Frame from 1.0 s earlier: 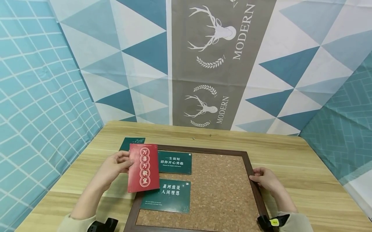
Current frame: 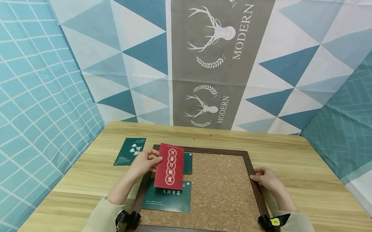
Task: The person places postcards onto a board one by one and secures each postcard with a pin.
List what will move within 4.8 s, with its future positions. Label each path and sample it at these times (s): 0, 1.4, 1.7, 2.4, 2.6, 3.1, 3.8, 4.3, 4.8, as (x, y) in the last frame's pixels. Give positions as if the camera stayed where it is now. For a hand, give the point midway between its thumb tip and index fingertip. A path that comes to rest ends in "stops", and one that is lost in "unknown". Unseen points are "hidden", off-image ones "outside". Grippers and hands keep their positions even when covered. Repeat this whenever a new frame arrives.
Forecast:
red postcard: (170, 166) (198, 169) (202, 169) (208, 169) stops
left hand: (157, 158) (184, 160) (188, 161) (193, 162) (193, 161) (193, 163) (196, 165) (197, 165) (195, 178)

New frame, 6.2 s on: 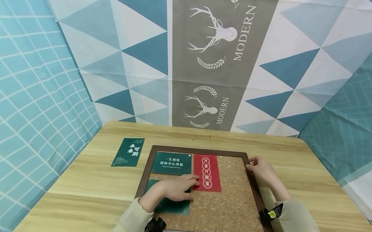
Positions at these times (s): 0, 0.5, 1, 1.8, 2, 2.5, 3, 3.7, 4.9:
right hand: (247, 165) (230, 151) (215, 146) (197, 143) (193, 142) (191, 140) (189, 139) (193, 142) (193, 141)

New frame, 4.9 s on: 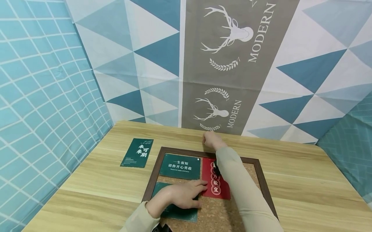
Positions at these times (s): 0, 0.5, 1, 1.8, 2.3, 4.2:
right hand: (203, 144) (212, 145) (215, 148) (219, 152) (220, 156) (222, 163)

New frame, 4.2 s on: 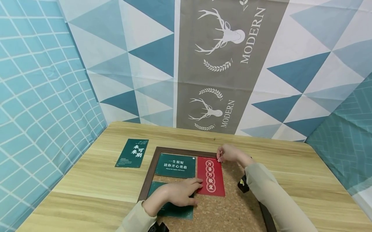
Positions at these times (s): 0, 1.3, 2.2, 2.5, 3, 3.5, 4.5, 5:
right hand: (216, 161) (217, 161) (225, 164) (230, 166) (241, 171) (250, 173) (252, 177) (252, 177)

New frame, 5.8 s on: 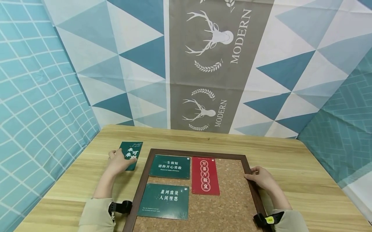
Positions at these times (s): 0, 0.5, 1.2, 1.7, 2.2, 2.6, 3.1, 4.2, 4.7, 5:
green portrait postcard reading 未来可期: (128, 155) (128, 155) (126, 155) (125, 155) (126, 155) (127, 153) (125, 149) (133, 145) (141, 145) (144, 144)
left hand: (122, 155) (119, 161) (115, 163) (112, 159) (111, 156) (113, 152) (115, 151) (120, 143) (124, 142) (128, 144)

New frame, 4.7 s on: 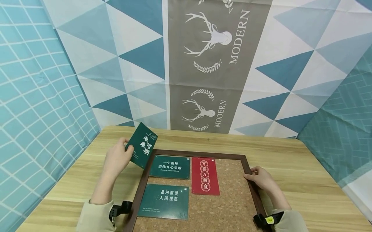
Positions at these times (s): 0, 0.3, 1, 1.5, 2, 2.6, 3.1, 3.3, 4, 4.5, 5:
green portrait postcard reading 未来可期: (141, 146) (143, 145) (159, 147) (164, 148) (172, 153) (179, 156) (186, 161) (191, 162) (204, 166) (213, 168) (219, 171)
left hand: (124, 143) (128, 144) (143, 152) (148, 158) (156, 159) (164, 163) (172, 167) (177, 167) (191, 173) (201, 174) (207, 177)

